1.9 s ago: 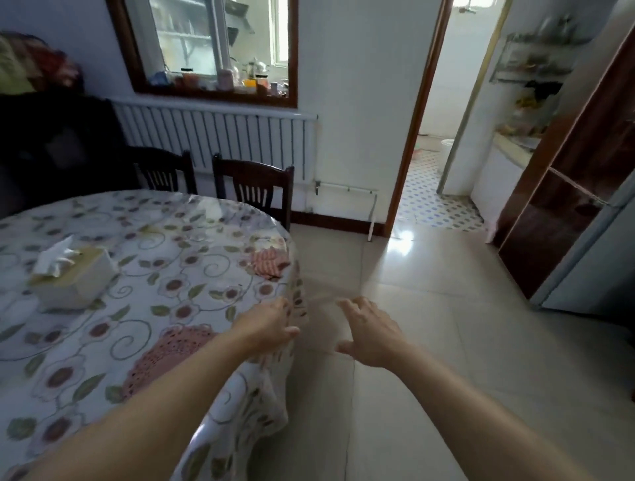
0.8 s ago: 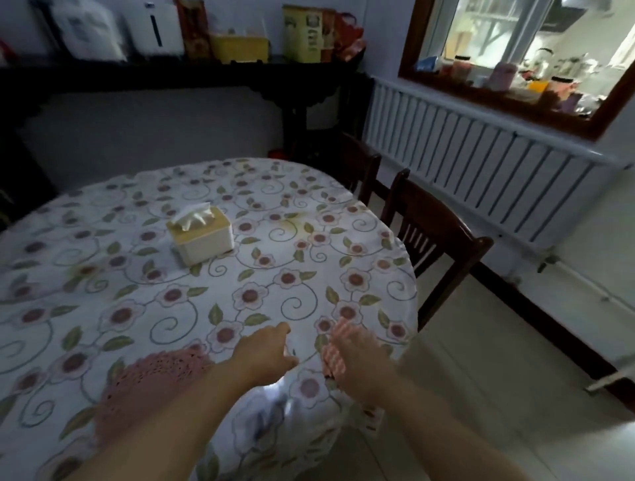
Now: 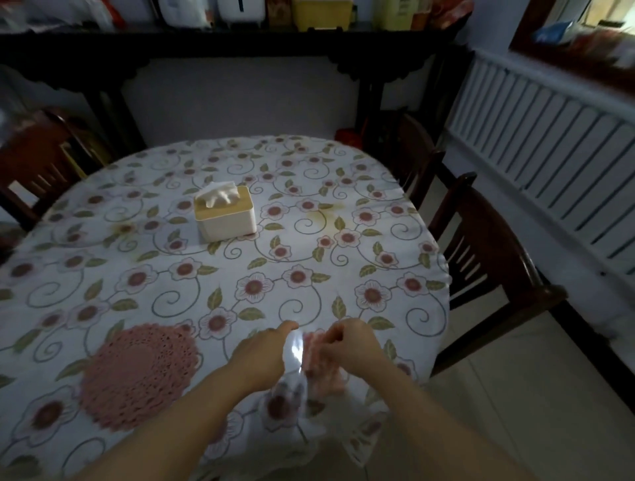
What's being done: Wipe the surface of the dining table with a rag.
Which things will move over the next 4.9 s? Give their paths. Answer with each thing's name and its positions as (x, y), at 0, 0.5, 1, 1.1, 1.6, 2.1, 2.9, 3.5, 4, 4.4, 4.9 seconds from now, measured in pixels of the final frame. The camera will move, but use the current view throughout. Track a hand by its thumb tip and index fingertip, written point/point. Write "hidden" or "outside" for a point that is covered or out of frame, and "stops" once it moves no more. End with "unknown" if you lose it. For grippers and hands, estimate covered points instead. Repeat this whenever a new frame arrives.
pink and white striped rag: (322, 365) (327, 297) (325, 250) (327, 242) (334, 219) (346, 211) (343, 210) (389, 238) (372, 278) (352, 307) (395, 255)
left hand: (283, 350)/(298, 317) (314, 278)/(327, 280) (323, 226)/(330, 211) (315, 226)/(324, 214) (303, 213)/(299, 200) (301, 215)/(298, 200) (291, 212)/(292, 204) (299, 239)/(295, 230) (318, 261)/(315, 248) (328, 270)/(325, 258) (345, 239)/(338, 234)
right hand: (321, 343)/(321, 347) (347, 254)/(342, 260) (331, 230)/(320, 233) (339, 226)/(328, 222) (335, 209)/(343, 203) (336, 212)/(339, 199) (333, 201)/(335, 188) (376, 235)/(384, 226) (361, 281)/(361, 257) (334, 323)/(335, 296) (371, 254)/(381, 243)

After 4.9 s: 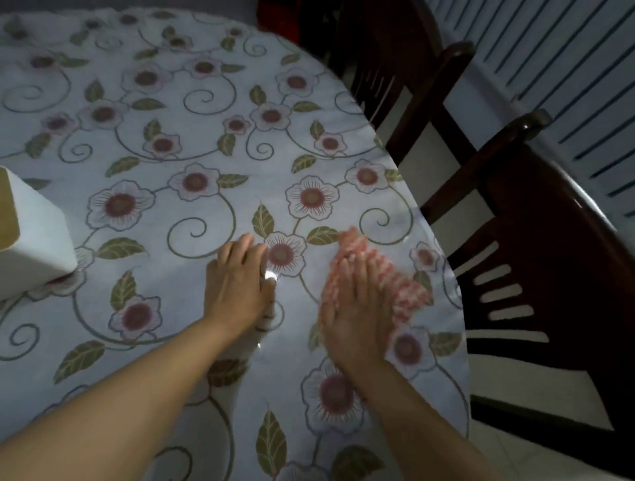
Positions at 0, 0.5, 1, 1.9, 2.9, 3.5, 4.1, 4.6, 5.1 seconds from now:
pink and white striped rag: (372, 283) (368, 167) (329, 116) (237, 68) (146, 105) (210, 172) (291, 264) (379, 346) outside
left hand: (273, 272)/(262, 249) (222, 190)/(209, 172) (211, 144)/(189, 121) (166, 111)/(147, 96) (109, 83)/(77, 80) (126, 183)/(128, 185) (153, 285)/(150, 274) (207, 370)/(204, 341) outside
right hand: (330, 292)/(346, 259) (336, 166)/(354, 140) (306, 113)/(315, 94) (207, 61)/(204, 46) (111, 121)/(95, 105) (180, 186)/(172, 152) (258, 285)/(266, 248) (362, 369)/(373, 320) outside

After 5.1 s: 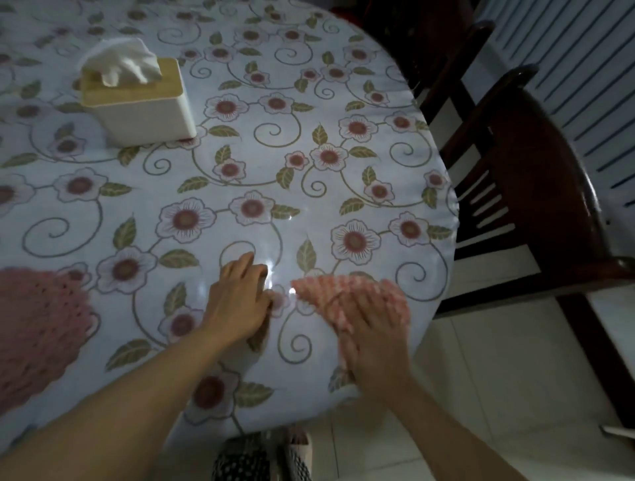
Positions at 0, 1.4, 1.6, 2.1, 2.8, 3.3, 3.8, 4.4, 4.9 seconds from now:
pink and white striped rag: (355, 309) (214, 267) (218, 193) (95, 205) (47, 199) outside (34, 119) outside (60, 82)
left hand: (270, 285)/(265, 271) (96, 263)/(111, 248) (69, 222)/(84, 209) (31, 200)/(43, 181) outside outside outside outside outside
right hand: (346, 328)/(346, 295) (176, 274)/(206, 250) (185, 190)/(213, 169) (69, 220)/(62, 199) (14, 214)/(46, 187) outside (8, 132)/(17, 99) outside (29, 79)/(60, 69)

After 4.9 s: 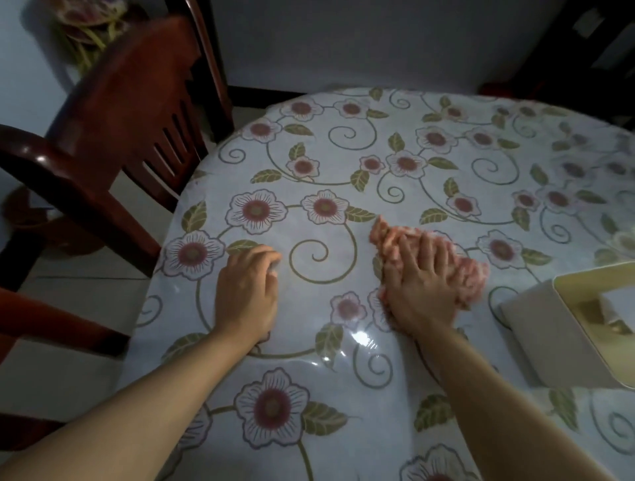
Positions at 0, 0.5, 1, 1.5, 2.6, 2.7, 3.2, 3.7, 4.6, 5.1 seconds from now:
pink and white striped rag: (429, 263) (448, 272) (468, 234) (401, 183) (336, 143) (337, 151) (367, 174) (244, 251) (361, 353) outside
left hand: (272, 267)/(277, 262) (316, 266)/(315, 247) (349, 211)/(346, 194) (340, 174)/(340, 160) (331, 129)/(299, 114) (328, 127)/(296, 116) (240, 200)/(239, 181) (209, 214)/(201, 200) (188, 406)/(186, 370) outside/(127, 476)
right hand: (395, 258)/(406, 232) (433, 272)/(440, 249) (452, 222)/(469, 204) (378, 183)/(380, 161) (299, 159)/(300, 123) (300, 166)/(304, 131) (343, 177)/(352, 156) (218, 288)/(198, 261) (349, 371)/(347, 321) outside

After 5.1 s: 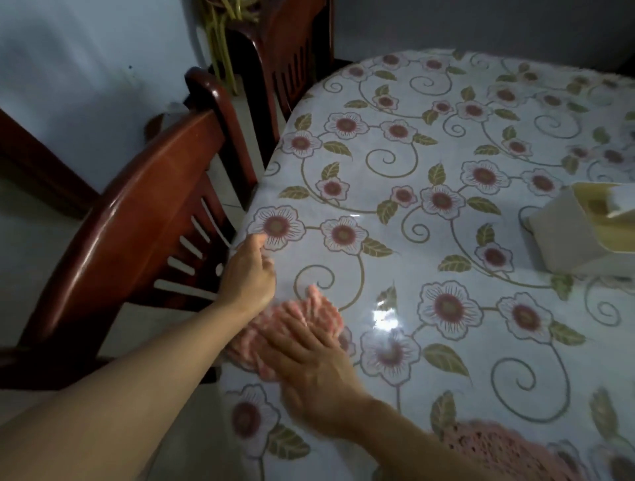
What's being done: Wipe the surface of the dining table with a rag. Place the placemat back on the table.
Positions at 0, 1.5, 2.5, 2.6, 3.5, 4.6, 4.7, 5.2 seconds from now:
pink and white striped rag: (288, 329) outside outside outside outside outside stops
stack of pink lace placemats: (496, 458) (496, 458) (496, 458) (496, 458) (496, 458) outside outside outside
left hand: (263, 255)/(262, 236) outside outside outside outside outside outside/(405, 480) outside
right hand: (281, 378)/(257, 341) outside outside outside outside outside outside outside

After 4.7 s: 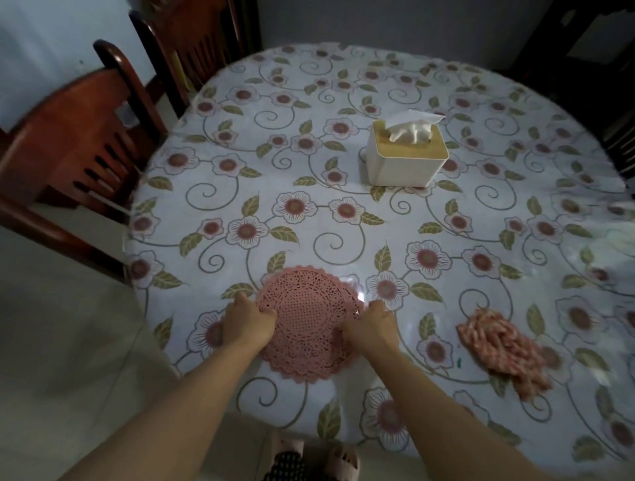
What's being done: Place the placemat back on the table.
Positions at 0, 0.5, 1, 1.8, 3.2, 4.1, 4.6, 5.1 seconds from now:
stack of pink lace placemats: (307, 321) (311, 328) (360, 275) (490, 200) (502, 122) (553, 149) (592, 190) (572, 226)
round pink lace placemat: hidden hidden hidden hidden (552, 134) (534, 148) stops
round pink lace placemat: hidden hidden hidden hidden hidden (556, 148) (600, 188) (621, 231)
left hand: (270, 311)/(247, 300) (277, 319)/(264, 322) (326, 264)/(308, 258) (456, 203)/(459, 190) (498, 109)/(487, 117) (556, 129)/(529, 135) (566, 166)/(543, 180) (585, 208)/(532, 204)
right hand: (346, 324)/(367, 312) (335, 328)/(353, 316) (403, 271)/(402, 242) (540, 195)/(561, 162) (571, 150)/(571, 140) (576, 154)/(580, 147) outside outside

